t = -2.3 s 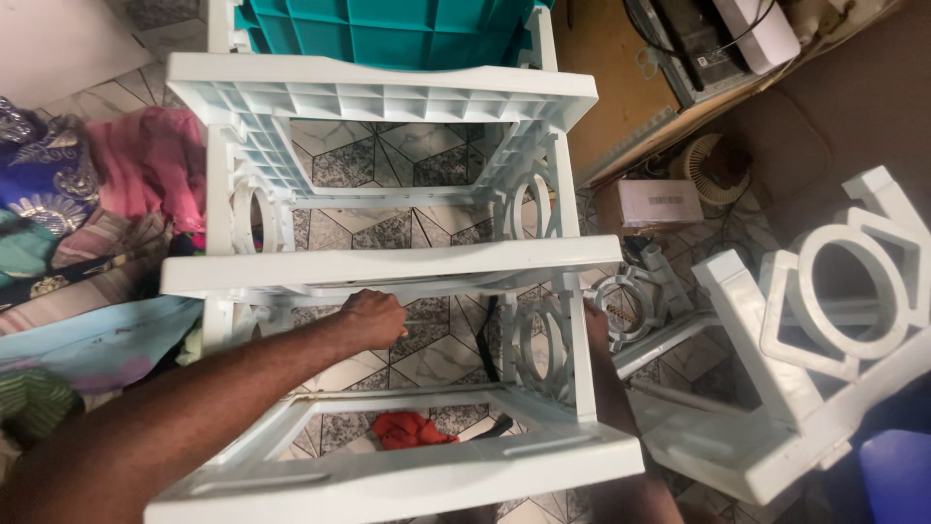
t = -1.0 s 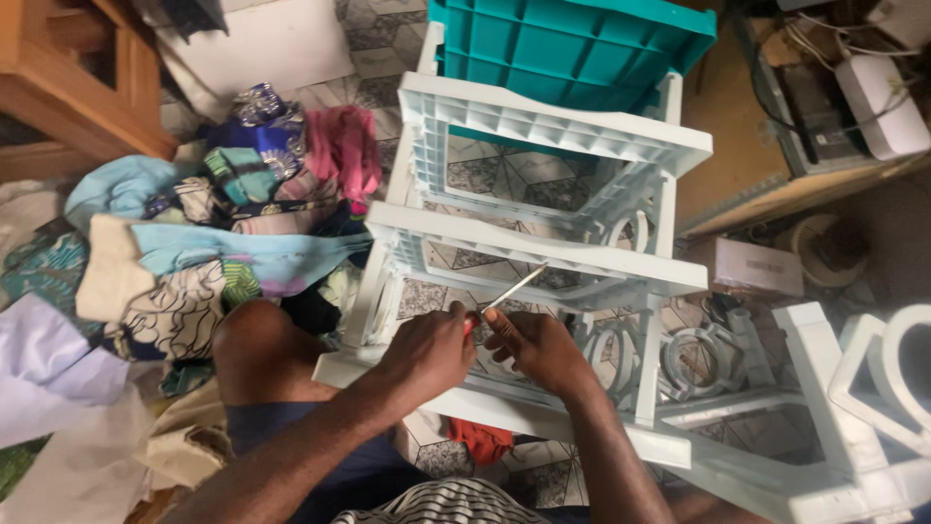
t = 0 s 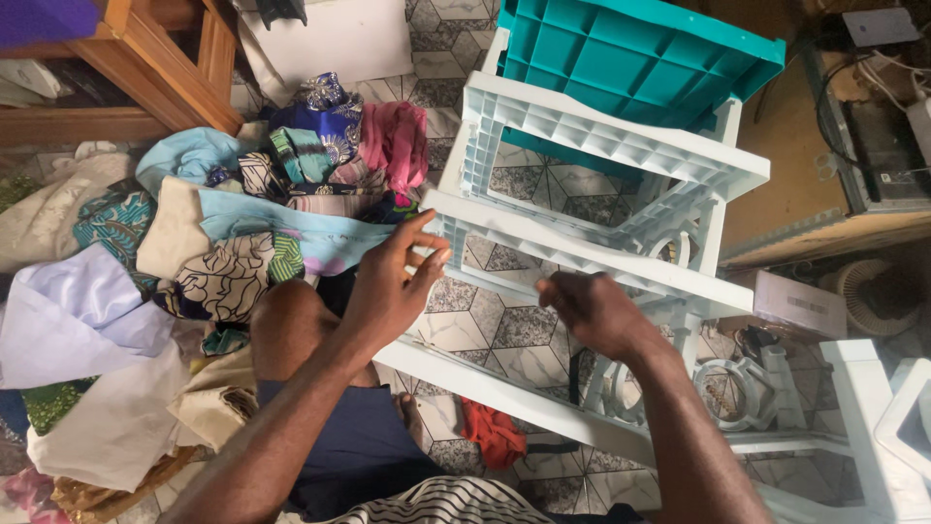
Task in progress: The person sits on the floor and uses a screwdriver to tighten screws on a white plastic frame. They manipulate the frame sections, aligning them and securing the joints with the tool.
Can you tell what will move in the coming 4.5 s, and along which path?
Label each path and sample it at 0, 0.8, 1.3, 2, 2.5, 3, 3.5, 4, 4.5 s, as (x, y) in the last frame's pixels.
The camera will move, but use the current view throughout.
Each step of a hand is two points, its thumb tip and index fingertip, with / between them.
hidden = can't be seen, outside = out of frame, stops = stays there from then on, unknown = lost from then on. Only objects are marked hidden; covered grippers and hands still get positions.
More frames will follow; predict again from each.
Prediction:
red-handled screwdriver: (541, 291) (516, 302) (517, 308) (518, 284) (500, 265) stops
left hand: (442, 257)/(435, 220) (456, 268)/(461, 275) (458, 265)/(461, 268) (424, 241)/(405, 233) (436, 256)/(425, 233) (431, 255)/(428, 232) (431, 255)/(431, 234) (424, 240)/(430, 235) (438, 244)/(430, 232)
right hand: (539, 287)/(541, 306) (537, 335)/(517, 307) (535, 336)/(516, 305) (540, 315)/(523, 279) (511, 289)/(499, 260) (511, 286)/(498, 258) (515, 283)/(501, 254) (512, 280)/(508, 257) (511, 277)/(522, 262)

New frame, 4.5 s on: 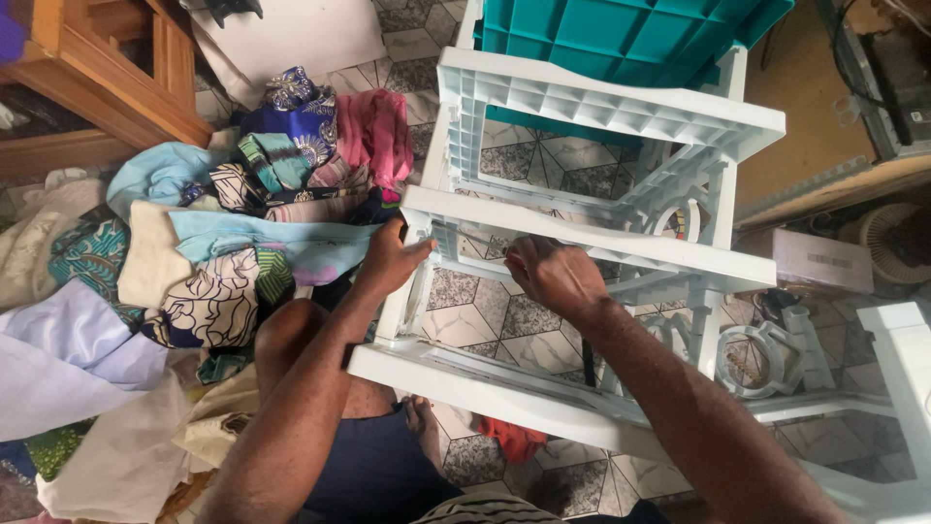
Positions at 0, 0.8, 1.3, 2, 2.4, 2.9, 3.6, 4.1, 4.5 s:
red-handled screwdriver: (498, 252) (495, 251) (493, 252) (490, 254) (487, 253) (484, 252) (469, 247) (468, 251) (477, 250)
white plastic rack frame with teal top: (585, 230) (584, 227) (583, 230) (583, 234) (579, 233) (576, 229) (561, 226) (569, 234) (571, 233)
left hand: (431, 242)/(422, 230) (423, 247)/(418, 221) (419, 248)/(406, 226) (412, 261)/(405, 232) (405, 264)/(402, 228) (403, 261)/(394, 226) (391, 267)/(381, 228) (396, 282)/(386, 239) (397, 273)/(388, 236)
right hand: (512, 268)/(523, 250) (507, 266)/(518, 249) (504, 264)/(515, 250) (502, 267)/(513, 256) (500, 265)/(511, 258) (497, 264)/(508, 254) (480, 258)/(493, 257) (481, 260)/(491, 252) (493, 261)/(500, 251)

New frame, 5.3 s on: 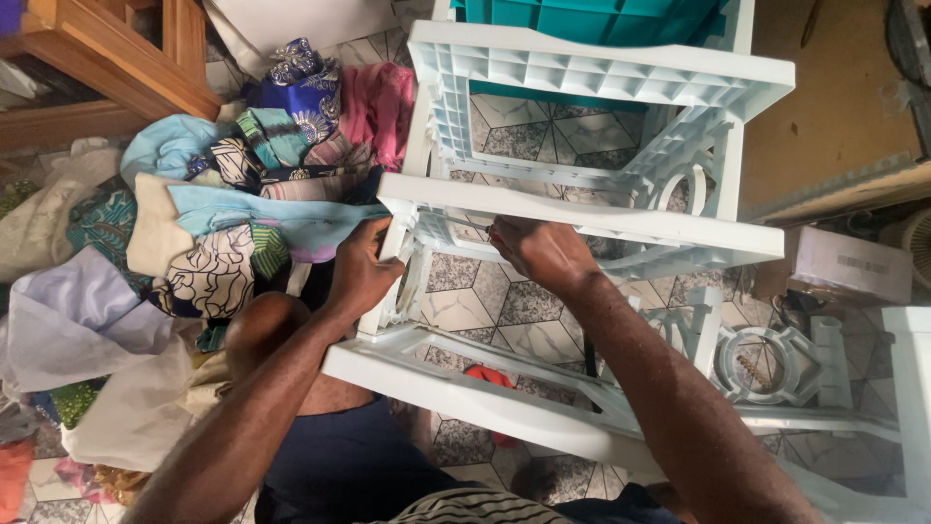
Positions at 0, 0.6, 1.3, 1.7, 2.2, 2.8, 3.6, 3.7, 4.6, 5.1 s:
red-handled screwdriver: (483, 229) (494, 248) (458, 180) (458, 181) (524, 153) (534, 143) (548, 246) (548, 263) (512, 242) (504, 238)
white plastic rack frame with teal top: (579, 213) (568, 212) (576, 214) (577, 209) (578, 206) (582, 200) (578, 193) (578, 193) (610, 194) (625, 200)
left hand: (399, 259)/(390, 219) (392, 249)/(385, 211) (393, 257)/(390, 207) (397, 256)/(388, 213) (395, 195)/(385, 222) (395, 176)/(390, 211) (356, 172)/(381, 205) (369, 182)/(382, 210) (408, 227)/(408, 234) (428, 238)/(432, 245)
right hand: (502, 242)/(507, 234) (510, 258)/(514, 237) (472, 216)/(492, 186) (474, 215)/(493, 191) (533, 194)/(554, 179) (536, 186)/(563, 176) (562, 265)/(573, 249) (560, 277)/(570, 266) (523, 254)/(526, 241) (513, 250)/(516, 237)

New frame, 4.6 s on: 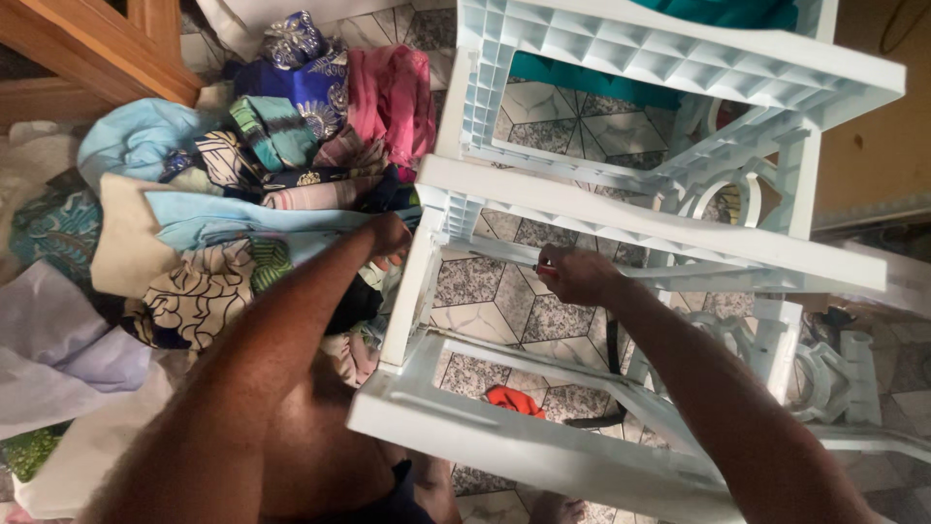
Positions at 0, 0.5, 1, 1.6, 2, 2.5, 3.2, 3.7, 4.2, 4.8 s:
red-handled screwdriver: (529, 265) (519, 258) (511, 256) (508, 253) (508, 250) (507, 259) (508, 258) (512, 250) stops
left hand: (413, 242)/(412, 248) (433, 252)/(436, 258) (434, 234)/(441, 245) (426, 253)/(438, 254) (427, 264)/(440, 255) (448, 280)/(443, 251) (432, 273)/(440, 259) (437, 259)/(440, 237) (429, 262)/(437, 255) (420, 270)/(431, 273)
right hand: (542, 279)/(544, 264) (528, 272)/(531, 257) (524, 271)/(526, 256) (516, 270)/(516, 243) (515, 272)/(516, 244) (514, 276)/(512, 250) (512, 270)/(513, 245) (523, 266)/(521, 246) (548, 247)/(530, 238) (519, 262)/(521, 242)

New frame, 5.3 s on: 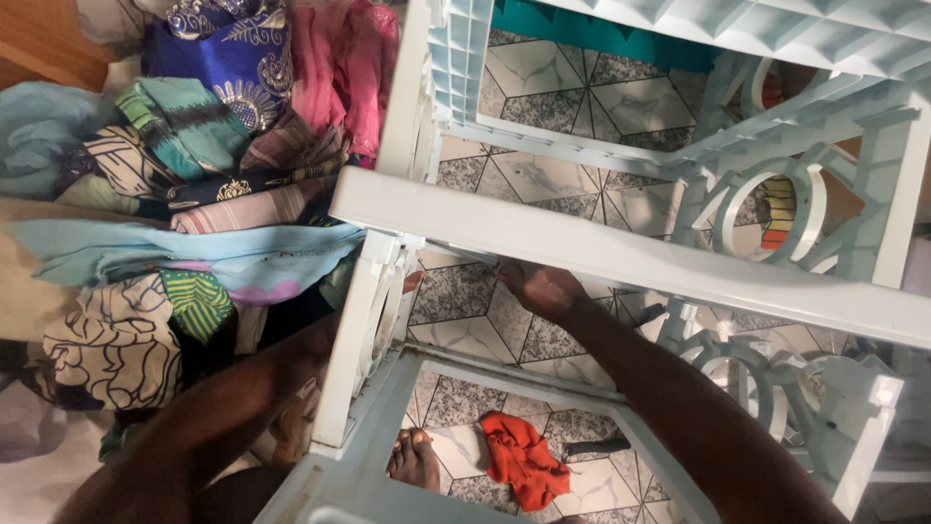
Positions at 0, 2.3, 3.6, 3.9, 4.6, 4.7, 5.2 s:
white plastic rack frame with teal top: (647, 253) (658, 258) (670, 264) (676, 269) (675, 239) (673, 241) (683, 242)
right hand: (502, 277)/(504, 253) (542, 247)/(514, 248) (546, 238)/(513, 238) (508, 280)/(517, 261) (505, 270)/(516, 245) stops

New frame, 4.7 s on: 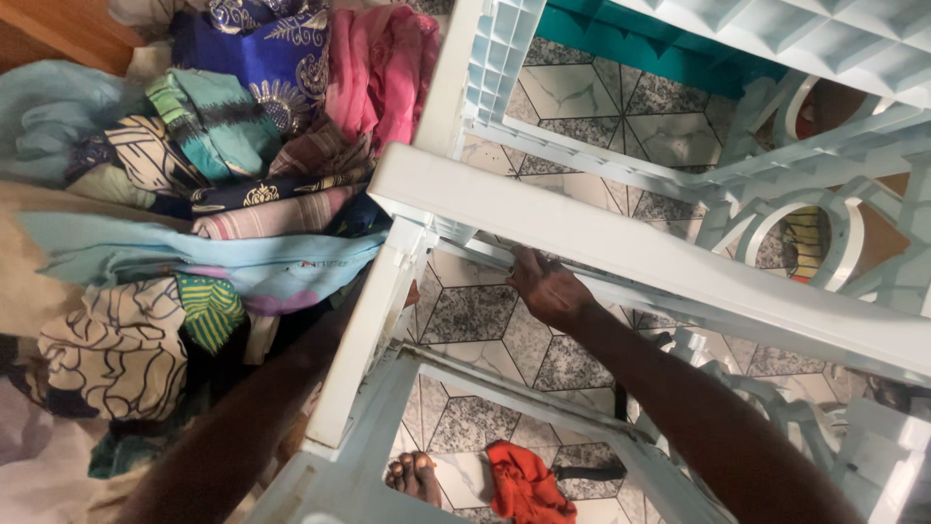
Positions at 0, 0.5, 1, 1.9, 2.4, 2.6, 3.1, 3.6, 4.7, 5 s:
white plastic rack frame with teal top: (681, 265) (690, 267) (692, 245) (669, 239) (672, 238) (666, 233) (670, 233) stops
left hand: (402, 297)/(424, 287) (399, 297)/(419, 286) (398, 298)/(417, 287) (399, 299)/(414, 291) (397, 297)/(411, 290) (396, 297)/(410, 290) (393, 299)/(406, 292) (388, 300)/(401, 293) (381, 298)/(392, 293) (380, 296)/(391, 290)
right hand: (511, 285)/(523, 261) (515, 286)/(520, 269) (505, 280)/(523, 263) (505, 271)/(526, 272) (520, 269)/(518, 252) (512, 272)/(510, 260) (507, 285)/(507, 274) (513, 293)/(519, 274) (522, 281)/(527, 247) (518, 286)/(518, 254)

